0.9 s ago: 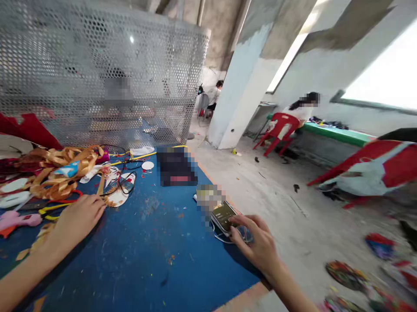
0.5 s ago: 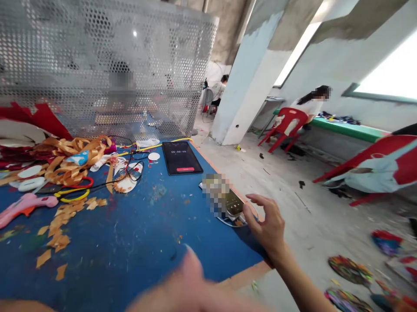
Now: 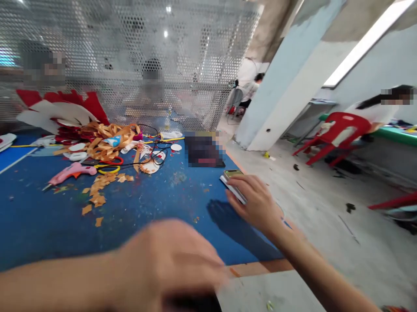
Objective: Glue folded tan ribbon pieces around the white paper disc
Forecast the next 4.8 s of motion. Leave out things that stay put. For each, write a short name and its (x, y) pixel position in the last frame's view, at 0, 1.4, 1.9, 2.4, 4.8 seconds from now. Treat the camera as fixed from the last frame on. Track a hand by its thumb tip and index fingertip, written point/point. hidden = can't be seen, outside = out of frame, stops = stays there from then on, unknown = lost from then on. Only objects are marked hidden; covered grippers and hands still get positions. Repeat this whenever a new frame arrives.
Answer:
long tan satin ribbon: (108, 141) (116, 142) (100, 189) (104, 189) hidden
left hand: (130, 274)/(139, 258) (111, 192)/(117, 186) (95, 172)/(99, 168) (105, 182)/(108, 179) unknown
right hand: (226, 188)/(224, 183) (122, 131)/(124, 132) (96, 201)/(103, 204) (108, 150)/(109, 142) (262, 162)/(265, 161)

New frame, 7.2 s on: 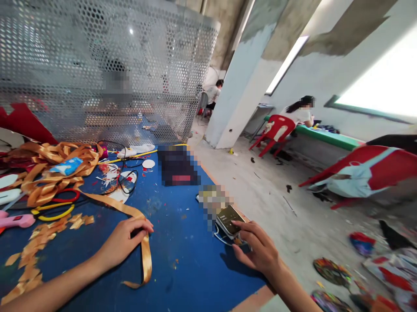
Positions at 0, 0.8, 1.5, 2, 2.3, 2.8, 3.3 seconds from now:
long tan satin ribbon: (138, 218) (133, 213) (134, 213) (132, 212) (131, 213) (134, 214) (135, 210)
left hand: (147, 230)/(152, 235) (145, 223)/(147, 223) (142, 221)/(147, 224) (142, 217)/(145, 221) (144, 219)/(145, 222) (150, 228)/(152, 223) (144, 219)/(150, 221)
right hand: (234, 240)/(236, 241) (235, 235)/(238, 242) (234, 236)/(237, 245) (243, 231)/(245, 243) (239, 229)/(243, 242) (234, 235)/(237, 248) (247, 225)/(251, 243)

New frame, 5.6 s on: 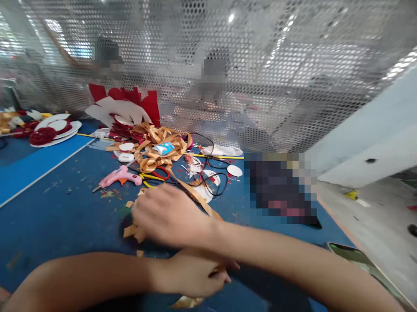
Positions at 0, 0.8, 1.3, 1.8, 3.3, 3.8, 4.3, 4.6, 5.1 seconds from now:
pink hot glue gun: (121, 177) (172, 109) (302, 92) (234, 115) (222, 112) (258, 92) (239, 107) (187, 140) (171, 152)
long tan satin ribbon: (207, 208) (209, 232) (175, 180) (154, 148) (116, 146) (117, 147) (115, 145) (115, 149) (105, 148)
small blue box: (164, 148) (164, 148) (164, 148) (164, 148) (164, 148) (192, 155) (191, 160) stops
left hand: (210, 244)/(213, 253) (208, 270)/(232, 272) unknown

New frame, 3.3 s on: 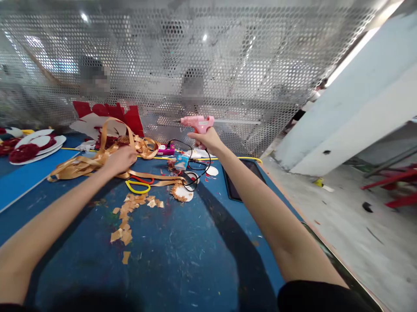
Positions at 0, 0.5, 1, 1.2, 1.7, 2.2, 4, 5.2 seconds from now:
pink hot glue gun: (197, 122) (222, 106) (210, 118) (172, 147) (159, 158) (181, 149) (184, 233) (184, 233)
long tan satin ribbon: (108, 156) (108, 157) (106, 156) (106, 159) (98, 159) stops
small blue box: (182, 161) (178, 160) (177, 164) (177, 164) (177, 164) (177, 164) (173, 164) hidden
red and yellow scissors: (139, 184) (139, 184) (139, 184) (139, 184) (139, 183) (136, 179) (128, 166) (128, 166)
left hand: (141, 157)/(141, 150) (165, 156)/(166, 152) (99, 136)/(97, 135) (101, 162)/(97, 157) (132, 188)/(136, 181) (132, 184)/(131, 178) (126, 180)/(125, 175) unknown
right hand: (188, 136)/(192, 134) (208, 123)/(216, 120) (199, 130)/(195, 125) (169, 151)/(171, 148) (158, 165)/(160, 160) (177, 159)/(179, 155) (173, 165)/(171, 159) (152, 174)/(151, 174)

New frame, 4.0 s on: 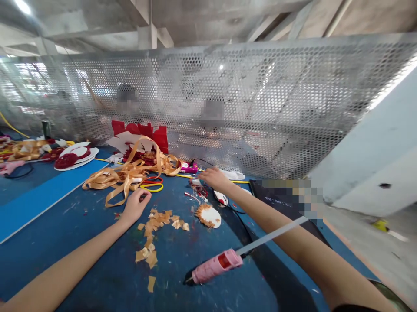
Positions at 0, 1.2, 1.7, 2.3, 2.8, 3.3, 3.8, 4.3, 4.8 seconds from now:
small blue box: (197, 182) hidden (157, 192) (154, 188) stops
right hand: (198, 183)/(195, 177) (179, 191)/(177, 191) (190, 185)/(187, 182) (202, 204)/(198, 199) (199, 193)/(197, 187) (199, 188)/(196, 181) (198, 204)/(195, 199) (189, 186)/(183, 185) (166, 209)/(161, 211)

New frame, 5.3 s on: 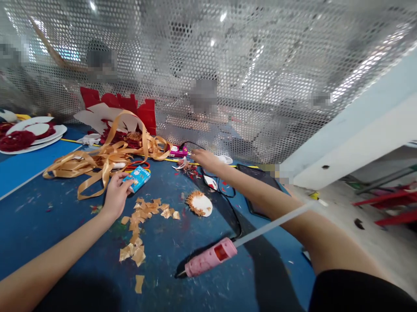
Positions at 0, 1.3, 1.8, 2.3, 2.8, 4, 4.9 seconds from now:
pink hot glue gun: (210, 257) (210, 257) (210, 257) (210, 257) (210, 257) (210, 257) (230, 257)
small blue box: (137, 179) (159, 169) (165, 165) (165, 165) (167, 168) (169, 175) (169, 175)
bunch of folded tan ribbon pieces: (140, 217) (140, 217) (140, 217) (140, 217) (140, 217) (140, 217) (147, 211)
left hand: (130, 172)/(130, 170) (166, 175)/(157, 174) (169, 165)/(160, 160) (164, 165)/(161, 165) (166, 168)/(164, 162) (140, 291)/(143, 278) (148, 237)/(145, 239)
right hand: (189, 167)/(187, 160) outside outside outside outside (332, 281)/(350, 255) (247, 261)/(240, 250)

